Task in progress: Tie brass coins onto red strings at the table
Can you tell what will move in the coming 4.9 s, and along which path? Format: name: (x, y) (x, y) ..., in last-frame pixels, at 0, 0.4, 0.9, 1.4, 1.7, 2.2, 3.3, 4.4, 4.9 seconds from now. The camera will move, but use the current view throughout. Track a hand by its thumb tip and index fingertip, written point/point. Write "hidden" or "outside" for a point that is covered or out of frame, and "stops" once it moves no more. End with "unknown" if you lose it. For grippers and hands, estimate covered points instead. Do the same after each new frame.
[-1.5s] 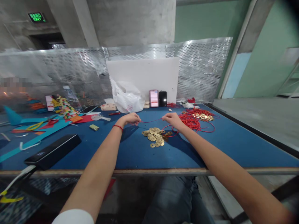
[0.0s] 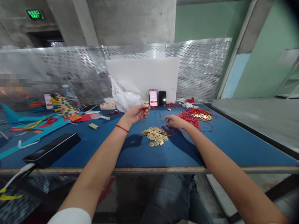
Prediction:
left hand: (150, 107)/(149, 109) (149, 107)/(149, 109) (149, 106)/(149, 108) (143, 105)/(145, 105) (144, 106)/(145, 105) (146, 106)/(147, 106) (148, 108)/(149, 109) stops
right hand: (168, 126)/(164, 123) (174, 117)/(172, 119) (168, 114)/(167, 111) (151, 140)/(150, 130) (150, 142)/(146, 128) (148, 144)/(144, 134) (149, 130)/(154, 133) (156, 117)/(161, 123) (156, 118)/(160, 124)

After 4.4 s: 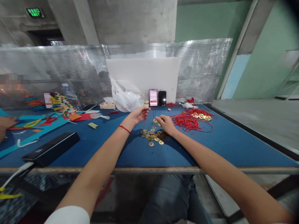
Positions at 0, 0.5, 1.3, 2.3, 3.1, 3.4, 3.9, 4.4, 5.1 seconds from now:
left hand: (148, 109)/(150, 109) (148, 109)/(150, 109) (148, 108)/(150, 109) (151, 111)/(152, 112) (157, 116)/(157, 119) (157, 117)/(157, 119) (155, 115)/(155, 117) stops
right hand: (156, 117)/(161, 123) (155, 118)/(160, 124) (156, 119)/(157, 123) (153, 125)/(155, 127) (157, 118)/(157, 117) (159, 117)/(158, 119) (156, 119)/(158, 117) (152, 137)/(152, 134) (154, 125)/(156, 125)

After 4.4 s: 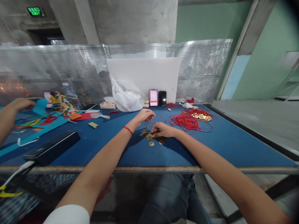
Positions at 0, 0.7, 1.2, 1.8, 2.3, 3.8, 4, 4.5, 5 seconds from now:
red string: (158, 116) (153, 119) (158, 119) (158, 119) (155, 116) (158, 108) (157, 108) (155, 113) (154, 115)
left hand: (155, 114)/(155, 117) (155, 114)/(155, 117) (157, 116)/(157, 118) (157, 114)/(156, 117) (152, 110)/(154, 111) (146, 107)/(147, 108) (144, 107)/(145, 106) (140, 107)/(140, 106) (139, 107)/(139, 105)
right hand: (152, 137)/(153, 134) (155, 125)/(156, 125) (162, 116)/(161, 118) (160, 115)/(160, 113) (160, 118)/(160, 121) (172, 110)/(171, 111) (170, 112)/(168, 114) (167, 121)/(166, 123) (169, 122)/(167, 124)

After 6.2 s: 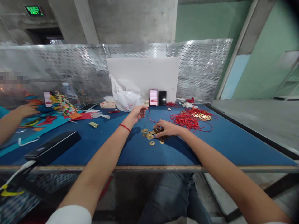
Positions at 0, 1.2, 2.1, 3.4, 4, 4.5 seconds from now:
red string: (149, 116) (151, 120) (151, 121) (157, 119) stops
brass coin: hidden (155, 123) (157, 122) (158, 115) stops
left hand: (146, 108)/(147, 108) (154, 114)/(154, 116) (155, 116)/(155, 118) (158, 116)/(158, 119) (158, 115)/(157, 118) (157, 115)/(157, 117)
right hand: (156, 137)/(155, 130) (156, 123)/(156, 124) (157, 121)/(160, 122) (162, 114)/(161, 116) (159, 118)/(160, 117) (163, 114)/(162, 113)

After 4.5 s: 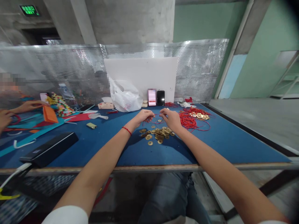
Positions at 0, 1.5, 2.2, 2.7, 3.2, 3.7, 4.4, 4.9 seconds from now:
red string: (156, 119) (156, 120) (157, 120) (157, 119) (158, 117) (156, 115) (150, 119) (152, 116)
left hand: (155, 115)/(154, 117) (158, 117)/(157, 119) (160, 117)/(159, 120) (159, 116)/(157, 119) (158, 112)/(157, 113) (155, 109)/(156, 111) (153, 111)/(155, 113) (149, 111)/(150, 112)
right hand: (161, 114)/(160, 113) (158, 115)/(158, 115) (159, 115)/(163, 114) (158, 115)/(163, 113) (158, 115)/(161, 113) (162, 115)/(159, 114) (157, 126)/(150, 123) (159, 117)/(155, 111)

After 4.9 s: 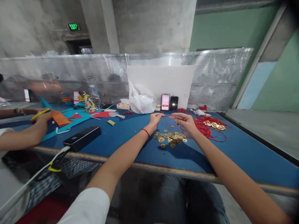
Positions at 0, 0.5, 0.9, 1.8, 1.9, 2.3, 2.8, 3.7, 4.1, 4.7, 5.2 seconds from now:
red string: (167, 119) (172, 115) (173, 122) (175, 123) (176, 123) (175, 126) (177, 125) (173, 122) (175, 118) stops
left hand: (164, 115)/(165, 116) (166, 117)/(167, 119) (171, 118)/(171, 120) (175, 122)/(174, 125) (175, 123)/(174, 126) (175, 127)/(174, 129) (177, 126)/(176, 129) (175, 120)/(174, 122) (173, 118)/(173, 119) (169, 119)/(169, 118) (168, 116)/(170, 120)
right hand: (175, 121)/(171, 115) (185, 109)/(182, 108) (175, 119)/(175, 123) (176, 118)/(174, 120) (175, 119)/(174, 121) (178, 121)/(178, 122) (192, 112)/(194, 113) (173, 122)/(176, 127) (178, 115)/(180, 122) (181, 116)/(185, 120) (181, 116)/(183, 120)

